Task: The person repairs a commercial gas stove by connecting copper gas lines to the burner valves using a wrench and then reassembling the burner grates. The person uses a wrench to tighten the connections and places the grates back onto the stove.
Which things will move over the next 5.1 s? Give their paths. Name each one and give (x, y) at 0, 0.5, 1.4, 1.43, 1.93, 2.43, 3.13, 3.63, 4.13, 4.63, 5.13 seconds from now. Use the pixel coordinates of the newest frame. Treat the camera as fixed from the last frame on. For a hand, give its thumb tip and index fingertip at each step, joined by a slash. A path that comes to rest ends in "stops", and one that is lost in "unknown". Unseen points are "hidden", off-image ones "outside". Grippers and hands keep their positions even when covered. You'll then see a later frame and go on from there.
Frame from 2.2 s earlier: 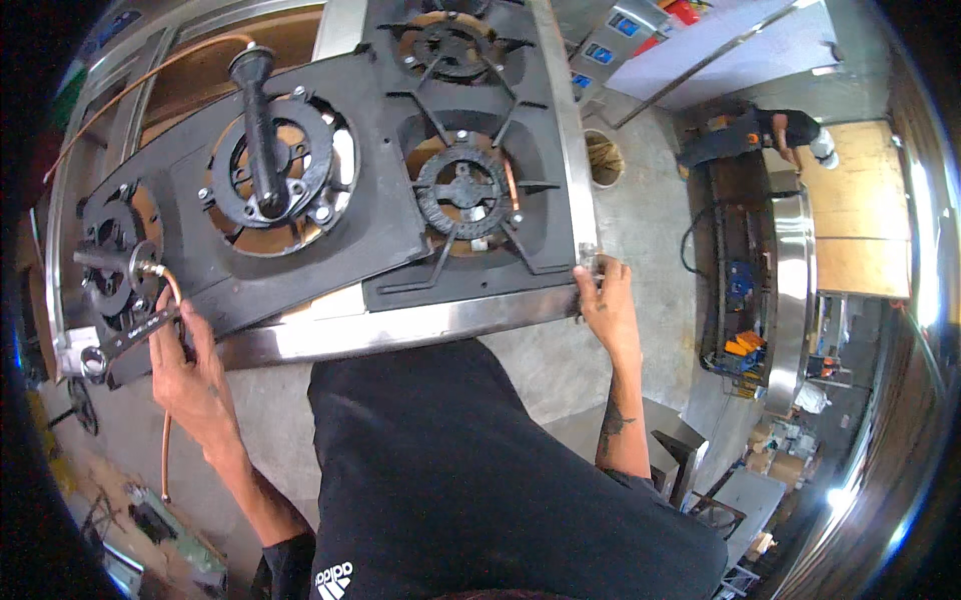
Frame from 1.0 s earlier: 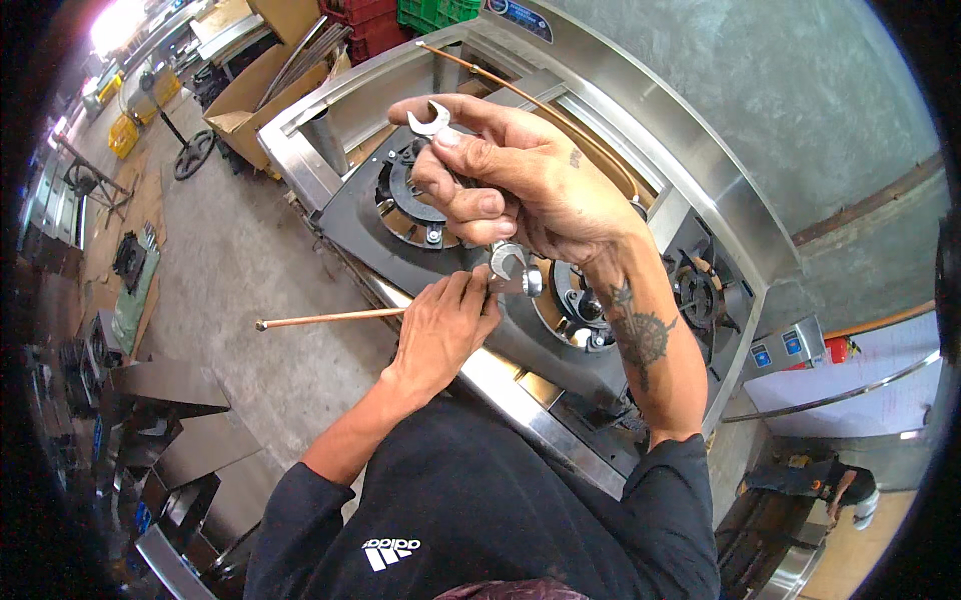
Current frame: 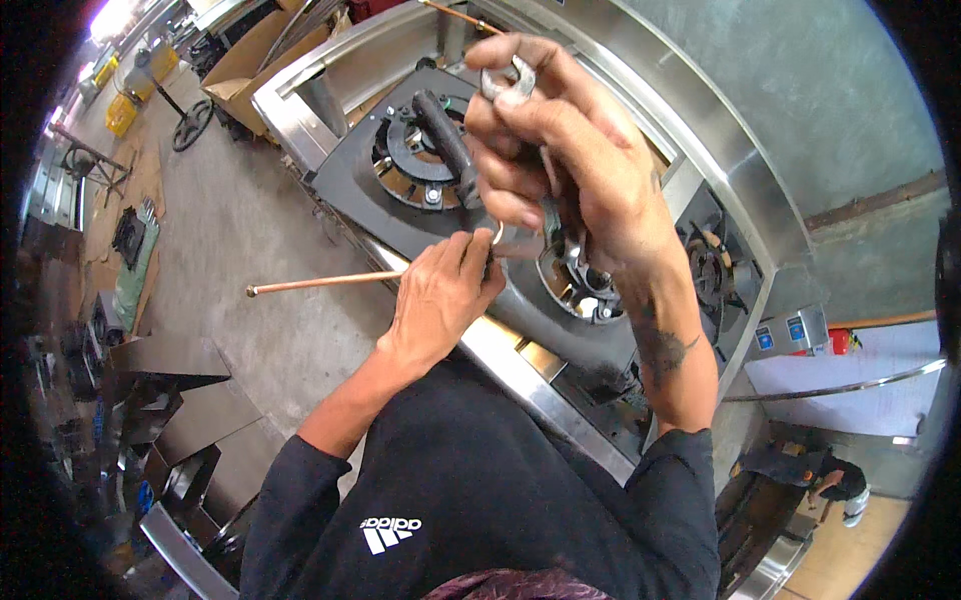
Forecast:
long steel combination wrench: (521, 249) (495, 236) (514, 242) (516, 243) (502, 236) (496, 237) (516, 236) (503, 241) (480, 217) (495, 243) (488, 244)
short steel open-end wrench: (530, 157) (544, 144) (579, 171) (579, 174) (551, 174) (545, 170) (544, 177) (557, 179) (507, 158) (551, 169) (537, 178)
bent copper gas pipe: (360, 277) (364, 283) (362, 275) (363, 275) (359, 281) (361, 279) (397, 273) (356, 267) (350, 278) (346, 278) (279, 269)
left hand: (488, 267)/(485, 243) (490, 277)/(484, 243) (479, 286)/(475, 255) (475, 286)/(471, 259) (473, 282)/(470, 268) (474, 279)/(467, 272) (479, 230)/(514, 231) (467, 298)/(473, 260) (454, 283)/(461, 264) (485, 282)/(494, 241) (454, 270)/(467, 240)
right hand: (514, 97)/(469, 62) (533, 86)/(487, 72) (573, 113)/(532, 106) (573, 118)/(532, 110) (544, 122)/(504, 111) (537, 115)/(503, 107) (524, 129)/(498, 123) (551, 124)/(520, 109) (483, 117)/(460, 111) (553, 114)/(522, 85) (536, 134)/(517, 107)

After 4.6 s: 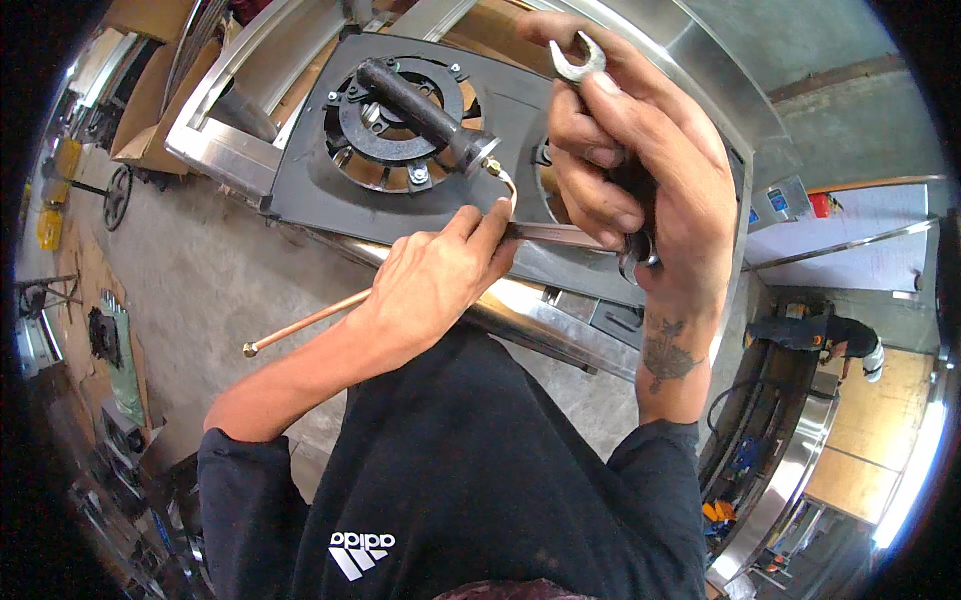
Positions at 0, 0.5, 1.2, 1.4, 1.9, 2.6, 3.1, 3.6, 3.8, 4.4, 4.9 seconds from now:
long steel combination wrench: (563, 235) (549, 236) (540, 226) (543, 219) (531, 210) (544, 202) (539, 207) (524, 213) (519, 210) (520, 219) (517, 227)
short steel open-end wrench: (608, 135) (588, 146) (574, 133) (570, 129) (553, 123) (550, 111) (540, 115) (537, 106) (538, 105) (541, 117) (548, 123)
bent copper gas pipe: (353, 301) (278, 328) (396, 279) (395, 278) (392, 284) (395, 276) (391, 275) (386, 274) stops
left hand: (506, 251)/(499, 204) (473, 252)/(473, 214) (482, 203)/(509, 205) (481, 199)/(508, 204) (477, 196)/(502, 197) (484, 195)/(487, 192) (459, 192)/(492, 198) (469, 196)/(495, 197) (471, 196)/(495, 196) (470, 196)/(499, 198) (474, 193)/(509, 199)
right hand: (612, 72)/(532, 30) (589, 96)/(528, 59) (573, 105)/(526, 73) (572, 106)/(527, 71) (559, 107)/(529, 73) (563, 104)/(532, 68) (545, 108)/(522, 72) (532, 106)/(534, 81) (531, 110)/(539, 85) (538, 125)/(546, 101) (549, 134)/(557, 119)

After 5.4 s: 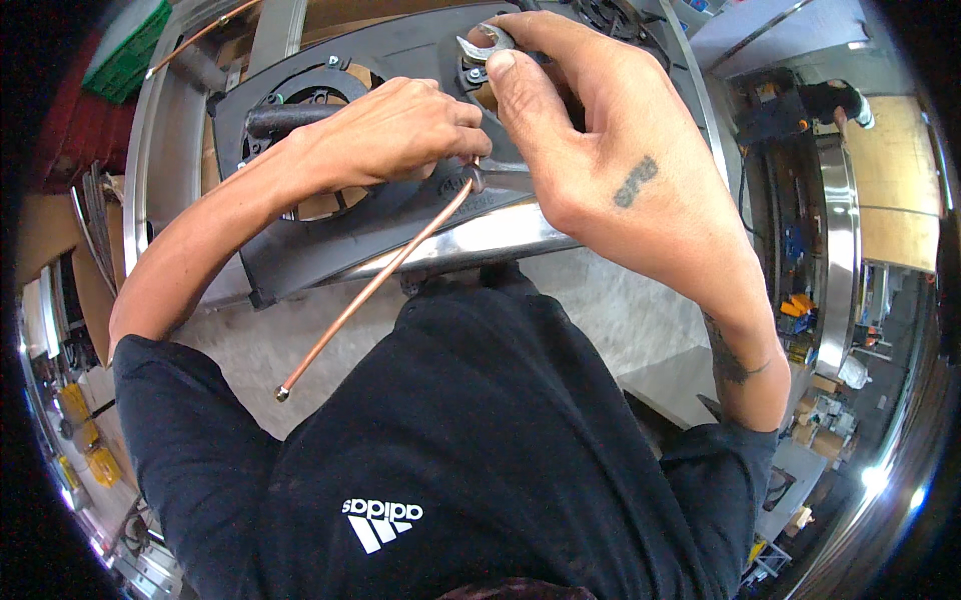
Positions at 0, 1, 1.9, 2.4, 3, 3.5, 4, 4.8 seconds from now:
long steel combination wrench: (510, 180) (649, 198) (520, 157) (518, 193) (490, 180) (710, 189) (799, 212) (644, 173)
short steel open-end wrench: (493, 54) (724, 50) (512, 34) (529, 28) (528, 25) (862, 106) (845, 235) (678, 197)
bent copper gas pipe: (387, 271) (389, 264) (382, 270) (374, 274) (347, 248) (356, 246) (387, 216) (587, 199)
left hand: (432, 153)/(469, 142) (425, 160)/(468, 145) (430, 158)/(461, 147) (433, 160)/(464, 151) (425, 158)/(465, 146) (436, 156)/(476, 146) (312, 37)/(365, 11) (599, 185)/(629, 119)
right hand: (517, 58)/(525, 75) (727, 32)/(669, 7) (514, 29)/(468, 2) (523, 37)/(524, 13) (513, 31)/(522, 15) (872, 94)/(814, 41) (855, 227)/(845, 204) (684, 190)/(679, 188)

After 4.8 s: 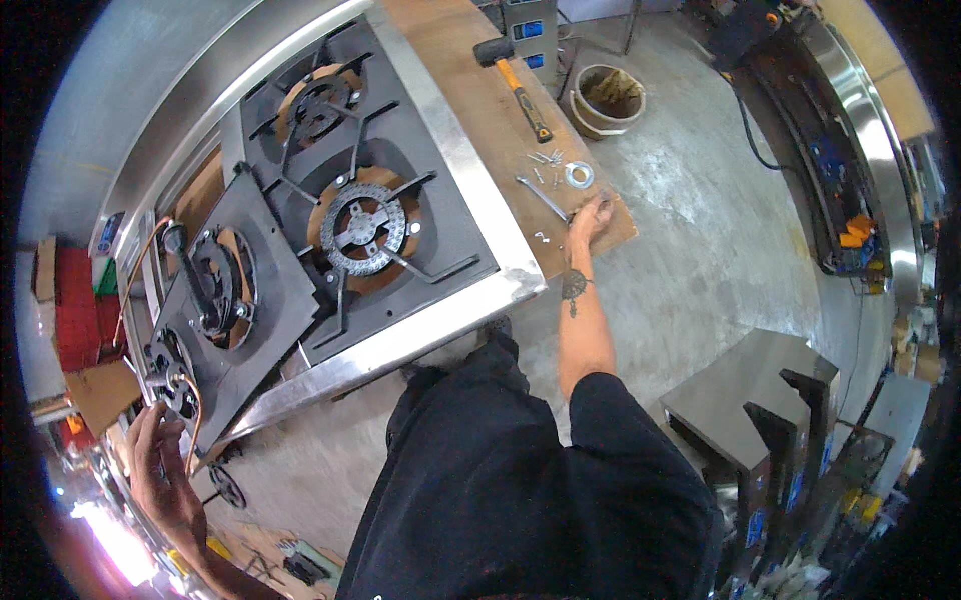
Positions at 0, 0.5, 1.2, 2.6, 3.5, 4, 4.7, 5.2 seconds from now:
black cast-iron double burner unit: (192, 337) (192, 337) (197, 345) (198, 307) (94, 238) (168, 217) (185, 256) (185, 261)
left hand: (166, 439)/(154, 407) (178, 477)/(167, 457) (215, 450)/(222, 443) (133, 380)/(143, 378) unknown
right hand: (602, 193)/(600, 190) (608, 193)/(607, 182) (267, 294)/(264, 269) (169, 238)/(186, 213) (159, 172)/(184, 171) (207, 175)/(206, 186) (212, 228)/(214, 235) (211, 237)/(213, 242)

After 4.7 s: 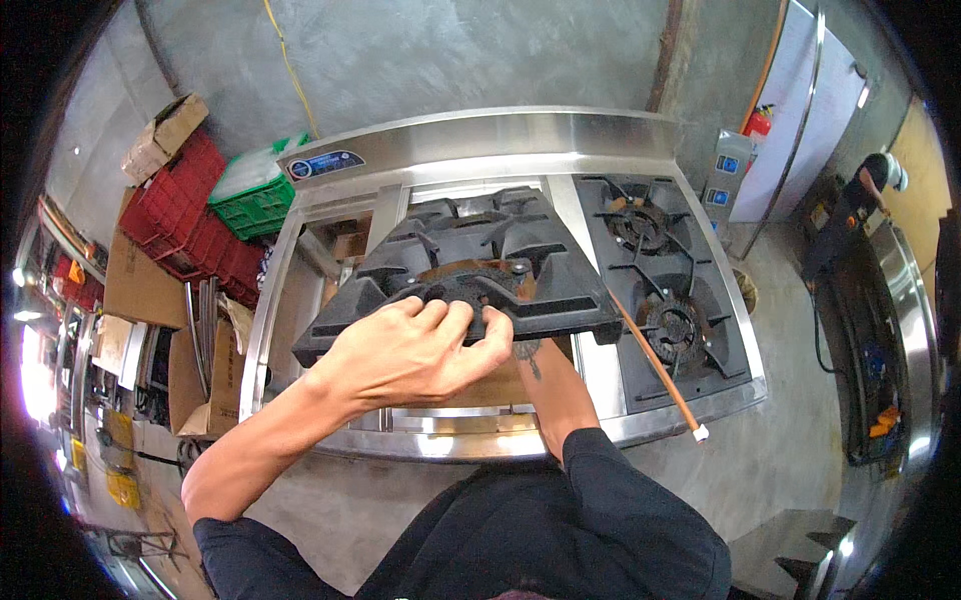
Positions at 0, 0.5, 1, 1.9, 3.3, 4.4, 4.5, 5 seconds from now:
black cast-iron double burner unit: (468, 258) (466, 260) (454, 251) (455, 253) (459, 271) (431, 183) (436, 175) (441, 180)
left hand: (460, 352)/(486, 319) (468, 363)/(484, 336) (439, 341)/(463, 319) (424, 313)/(451, 290) (368, 251)/(391, 280) (290, 141)/(299, 156) (288, 138)/(295, 151) (311, 153)/(313, 170)
right hand: (489, 254)/(478, 260) (482, 261)/(472, 265) (477, 263)/(468, 265) (448, 285)/(442, 282) (556, 237)/(540, 244) (549, 110)/(554, 111) (544, 97)/(549, 102) (555, 116)/(557, 123)

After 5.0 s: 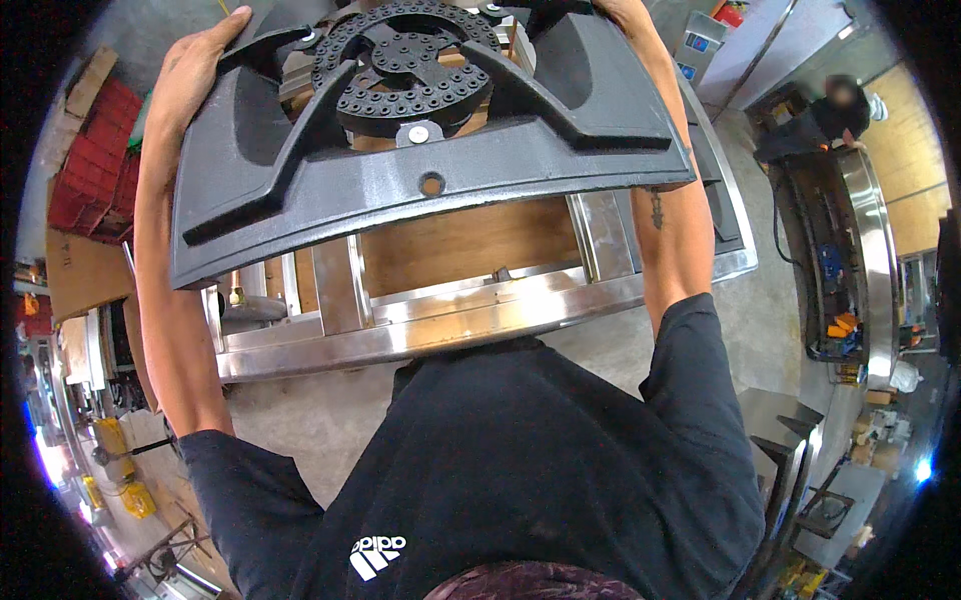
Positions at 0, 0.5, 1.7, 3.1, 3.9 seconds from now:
black cast-iron double burner unit: (402, 22) (405, 27) (400, 79) (406, 110) (414, 120)
left hand: (239, 15)/(241, 41) (237, 31)/(241, 60) (272, 99)/(278, 117) (304, 131)/(307, 140) (324, 134)/(335, 146)
right hand: outside outside (503, 28)/(487, 53) (500, 72)/(484, 88) (511, 90)/(496, 98)

